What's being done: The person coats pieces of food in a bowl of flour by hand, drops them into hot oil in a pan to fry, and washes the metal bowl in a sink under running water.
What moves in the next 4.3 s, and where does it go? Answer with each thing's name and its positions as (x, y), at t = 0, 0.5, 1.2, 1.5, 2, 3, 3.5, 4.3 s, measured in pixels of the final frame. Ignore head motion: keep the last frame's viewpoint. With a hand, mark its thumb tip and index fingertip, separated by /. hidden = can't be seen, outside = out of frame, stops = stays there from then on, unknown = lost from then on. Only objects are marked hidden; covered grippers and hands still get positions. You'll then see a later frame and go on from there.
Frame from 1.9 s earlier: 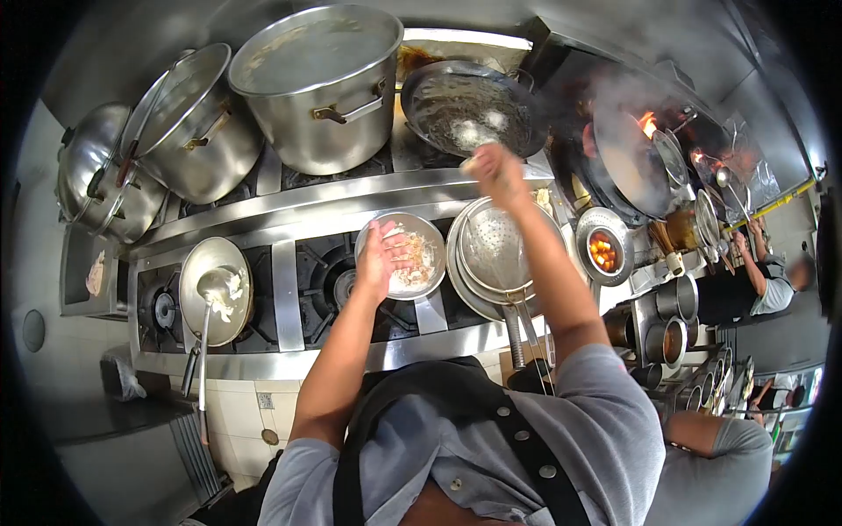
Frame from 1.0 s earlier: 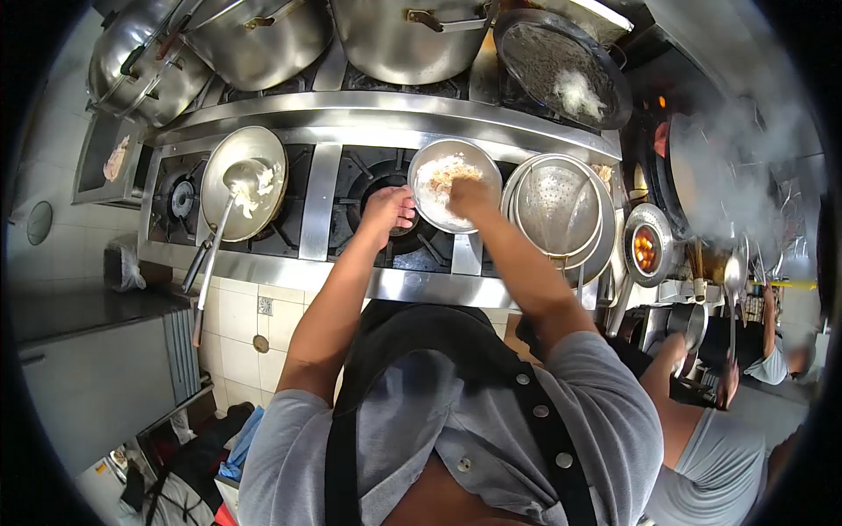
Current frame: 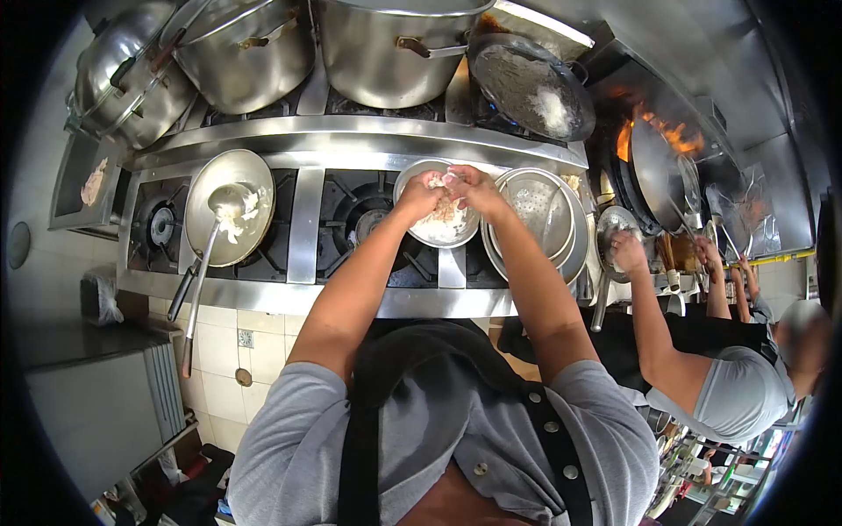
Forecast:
flour-coated food piece: (443, 183) (446, 183) (453, 188) (522, 153) (544, 126) hidden hidden hidden
flour-coated food piece: hidden hidden hidden hidden (431, 191) (502, 169) (559, 126) hidden
left hand: (441, 190)/(442, 180) (437, 191)/(439, 185) (448, 194)/(447, 198) (431, 192)/(431, 195) (445, 195)/(443, 182) (447, 192)/(447, 193) (445, 199)/(447, 191) (454, 207)/(461, 199)
right hand: (449, 181)/(452, 178) (460, 178)/(462, 171) (458, 186)/(455, 180) (524, 154)/(517, 152) (550, 117)/(554, 118) (507, 159)/(503, 162) (564, 123)/(567, 118) (454, 206)/(445, 190)

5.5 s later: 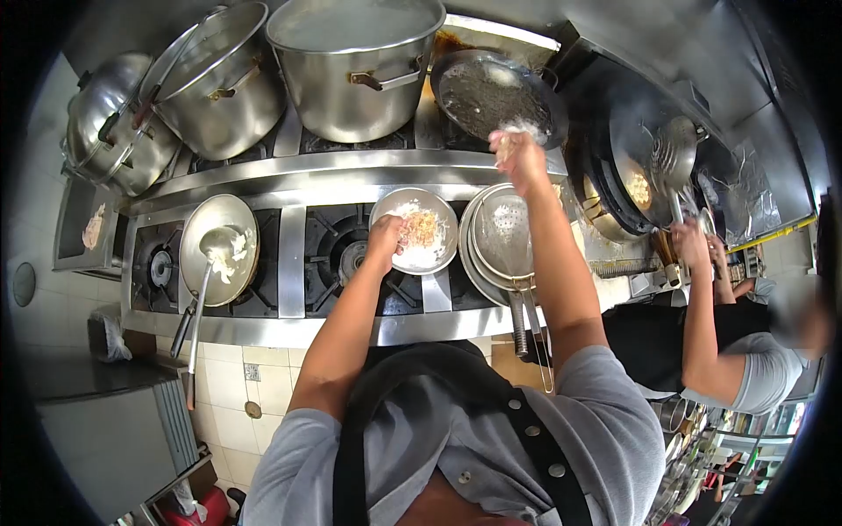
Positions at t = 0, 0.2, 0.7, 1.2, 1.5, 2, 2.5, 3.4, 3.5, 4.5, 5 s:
flour-coated food piece: (499, 142) (496, 123) hidden hidden hidden hidden hidden hidden hidden hidden hidden
flour-coated food piece: hidden hidden (383, 232) (420, 212) (504, 126) hidden hidden hidden hidden hidden hidden
left hand: (399, 222)/(404, 222) (402, 224)/(405, 227) (386, 233)/(391, 228) (420, 211)/(419, 208) (391, 217)/(391, 216) (367, 235)/(369, 231) (299, 272)/(302, 274) unknown
right hand: (513, 134)/(493, 137) (503, 115)/(501, 112) (494, 115)/(494, 114) (433, 219)/(431, 208) (506, 123)/(509, 121) (410, 206)/(410, 193) (400, 242)/(394, 236) unknown

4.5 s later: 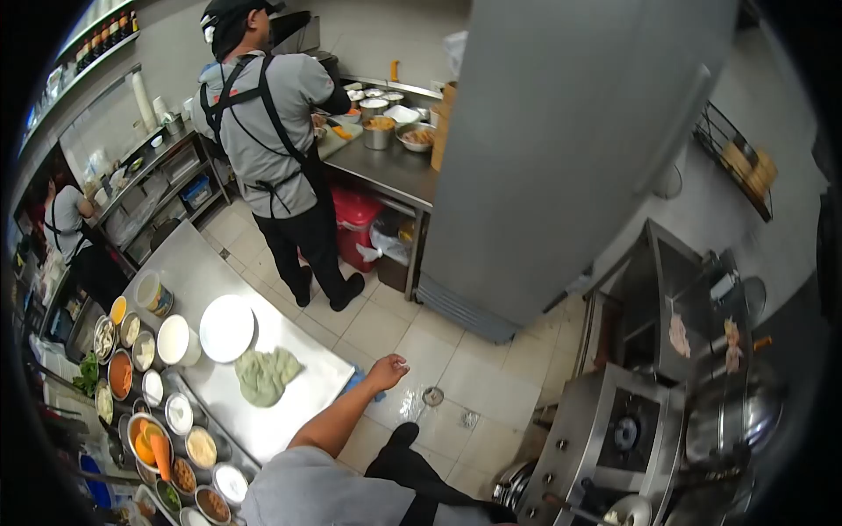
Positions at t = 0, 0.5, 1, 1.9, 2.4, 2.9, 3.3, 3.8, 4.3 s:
left hand: (407, 369)/(401, 365) (398, 366)/(392, 367) (391, 366)/(388, 368) outside outside unknown
right hand: outside (701, 473)/(698, 472) outside outside outside unknown

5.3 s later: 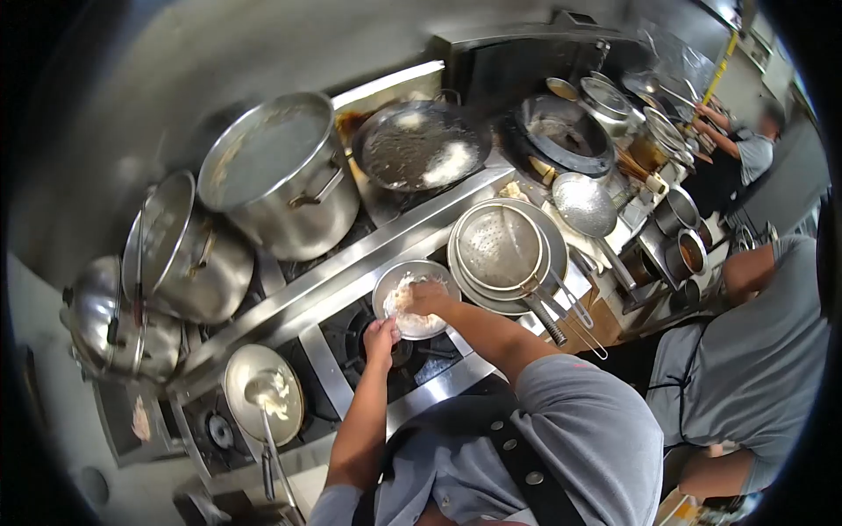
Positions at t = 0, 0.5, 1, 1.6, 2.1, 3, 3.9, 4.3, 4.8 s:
flour-coated food piece: hidden (402, 291) (410, 290) (414, 177) hidden hidden hidden hidden hidden
flour-coated food piece: hidden hidden hidden (394, 305) (398, 303) (413, 163) hidden hidden hidden
left hand: (393, 317)/(392, 323) (411, 295)/(401, 282) (397, 297)/(398, 289) (393, 302)/(398, 295) (393, 299)/(396, 294) (403, 313)/(398, 308) (394, 311)/(391, 298) (406, 296)/(402, 284) (397, 303)/(397, 297)
right hand: (411, 306)/(413, 292) (406, 294)/(408, 289) (418, 282)/(416, 278) (414, 168)/(414, 172) (402, 273)/(393, 256) (413, 161)/(415, 159) (418, 301)/(417, 284) (406, 286)/(408, 286) (416, 304)/(416, 288)

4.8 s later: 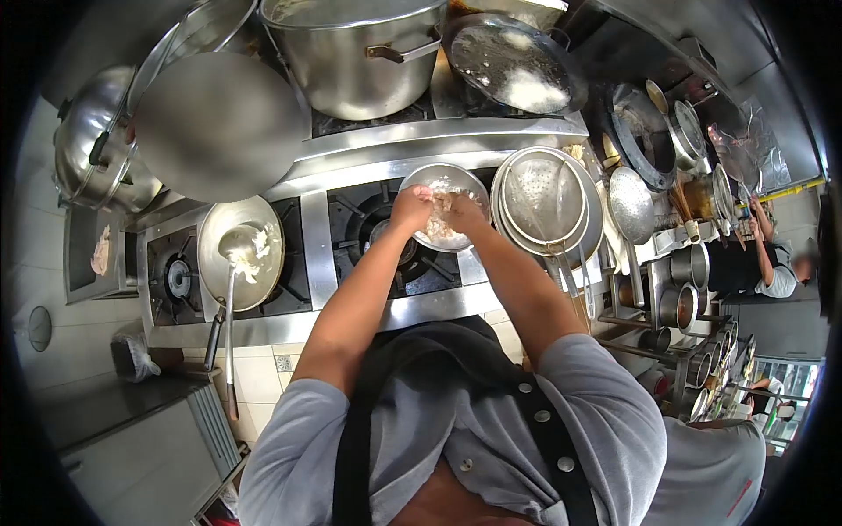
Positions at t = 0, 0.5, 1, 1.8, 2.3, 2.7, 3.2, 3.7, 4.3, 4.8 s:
flour-coated food piece: (437, 200) (451, 185) (450, 193) (450, 208) (445, 204) (477, 148) (519, 76) hidden hidden hidden
flour-coated food piece: hidden hidden hidden hidden hidden hidden (428, 205) (426, 205) (531, 96) hidden
left hand: (428, 202)/(430, 196) (452, 195)/(447, 183) (449, 199)/(453, 190) (440, 208)/(442, 207) (437, 210)/(435, 206) (424, 208)/(431, 210) (428, 205)/(433, 203) (430, 199)/(431, 198) (437, 187)/(440, 190) (427, 198)/(431, 200)
right hand: (442, 212)/(449, 196) (460, 175)/(454, 171) (459, 194)/(454, 185) (460, 201)/(456, 201) (456, 202)/(456, 199) (458, 197)/(456, 194) (514, 78)/(519, 74) (475, 133)/(472, 128) (535, 104)/(535, 98) (573, 78)/(572, 76)

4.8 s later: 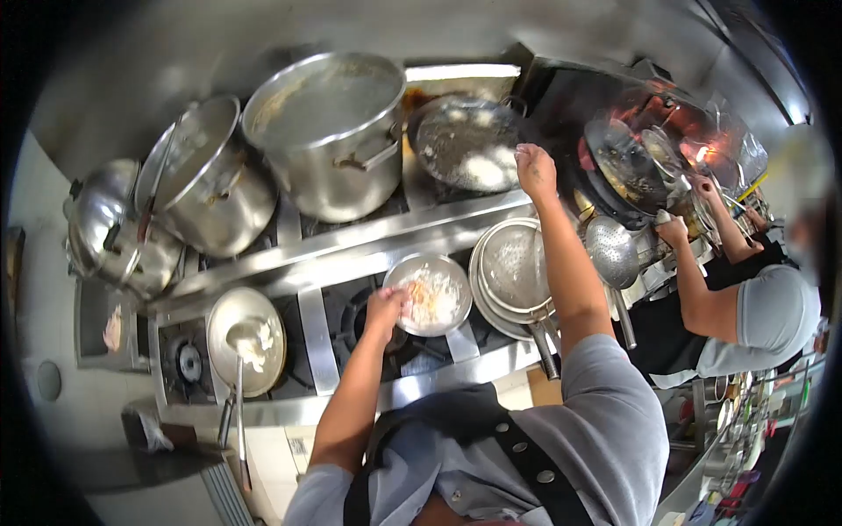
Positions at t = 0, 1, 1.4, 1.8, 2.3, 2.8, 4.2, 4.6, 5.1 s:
flour-coated food piece: hidden (424, 278) (424, 279) (427, 286) (475, 160) hidden hidden hidden hidden
flour-coated food piece: hidden hidden hidden hidden (417, 291) (407, 297) (517, 164) hidden hidden
left hand: (404, 290)/(408, 291) (426, 293)/(425, 272) (412, 286)/(418, 277) (412, 285)/(414, 284) (418, 287)/(418, 287) (405, 285)/(409, 284) (415, 291)/(415, 291) (420, 292)/(416, 295) (423, 296)/(428, 294)
right hand: (522, 151)/(522, 149) (424, 275)/(422, 270) (436, 276)/(436, 278) (444, 275)/(438, 277) (472, 164)/(473, 160) (448, 267)/(443, 257) (518, 168)/(516, 168) (532, 136)/(536, 131) (436, 297)/(430, 290)

